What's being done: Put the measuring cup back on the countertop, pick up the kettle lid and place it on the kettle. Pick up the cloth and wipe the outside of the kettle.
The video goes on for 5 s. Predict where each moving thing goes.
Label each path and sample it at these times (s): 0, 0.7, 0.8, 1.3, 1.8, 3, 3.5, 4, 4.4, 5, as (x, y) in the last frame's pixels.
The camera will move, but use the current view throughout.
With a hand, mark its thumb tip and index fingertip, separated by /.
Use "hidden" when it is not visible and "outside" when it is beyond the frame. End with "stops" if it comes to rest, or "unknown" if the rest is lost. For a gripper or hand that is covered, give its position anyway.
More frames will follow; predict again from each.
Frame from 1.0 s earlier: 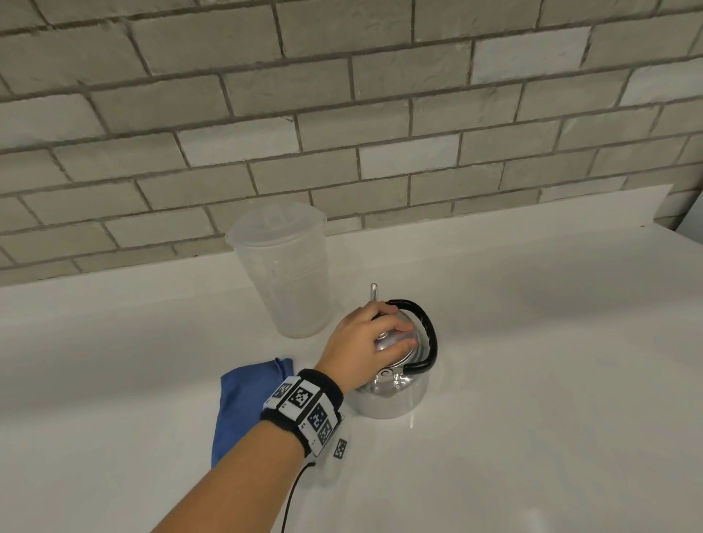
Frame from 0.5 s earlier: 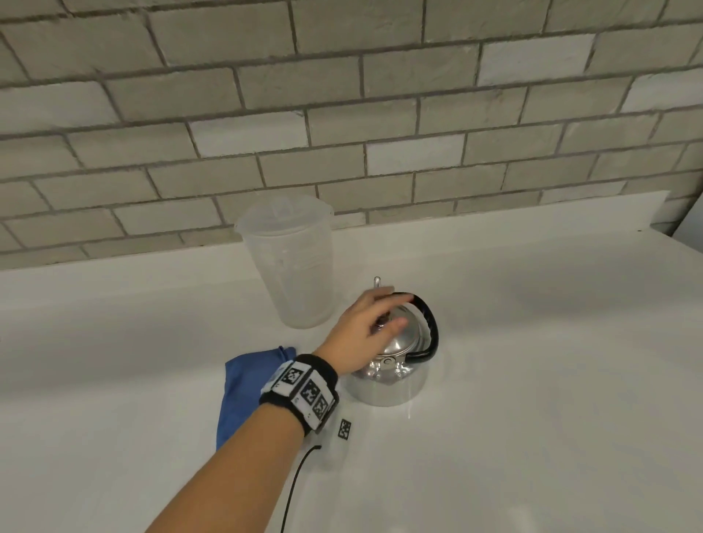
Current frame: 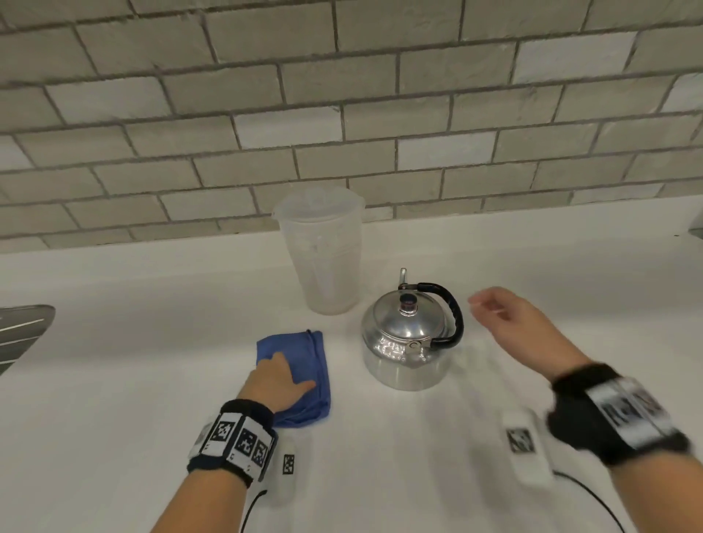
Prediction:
steel kettle with black handle: (408, 341) (404, 342) (406, 342) (409, 343) (409, 345) (408, 359) (374, 368) (391, 369) (401, 346) (394, 349)
blue cloth: (297, 376) (297, 373) (300, 373) (374, 346) (368, 343) (360, 351) (352, 382) (354, 363) (388, 366) (353, 345)
left hand: (312, 377)/(287, 369) (317, 374)/(305, 377) (315, 364)/(303, 367) (369, 301)/(379, 298) (379, 287)/(383, 309) (361, 312)/(370, 317) (328, 353)/(344, 348) (342, 332)/(357, 331) (365, 338)/(356, 318) (352, 310)/(368, 309)
right hand: (470, 303)/(465, 301) (427, 277)/(423, 281) (427, 277)/(424, 284) (427, 275)/(418, 281) (428, 276)/(415, 272) (390, 336)/(409, 314) (327, 315)/(361, 310) (365, 281)/(391, 307) (395, 271)/(391, 288) (419, 273)/(412, 274)

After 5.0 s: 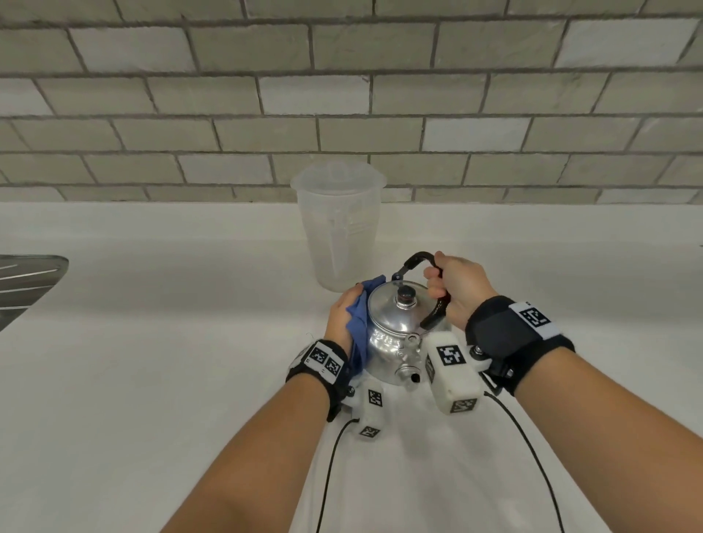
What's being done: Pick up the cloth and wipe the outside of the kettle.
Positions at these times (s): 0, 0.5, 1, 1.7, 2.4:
blue cloth: (359, 323) (389, 335) (365, 325) (336, 332) (305, 356)
left hand: (362, 289)/(379, 290) (362, 299)/(369, 296) (372, 280)/(378, 285) (329, 306)/(338, 304) (306, 360)/(322, 344)
right hand: (436, 256)/(429, 257) (407, 263)/(390, 262) (412, 259)/(410, 269) (377, 324)/(401, 301) (379, 313)/(408, 301)

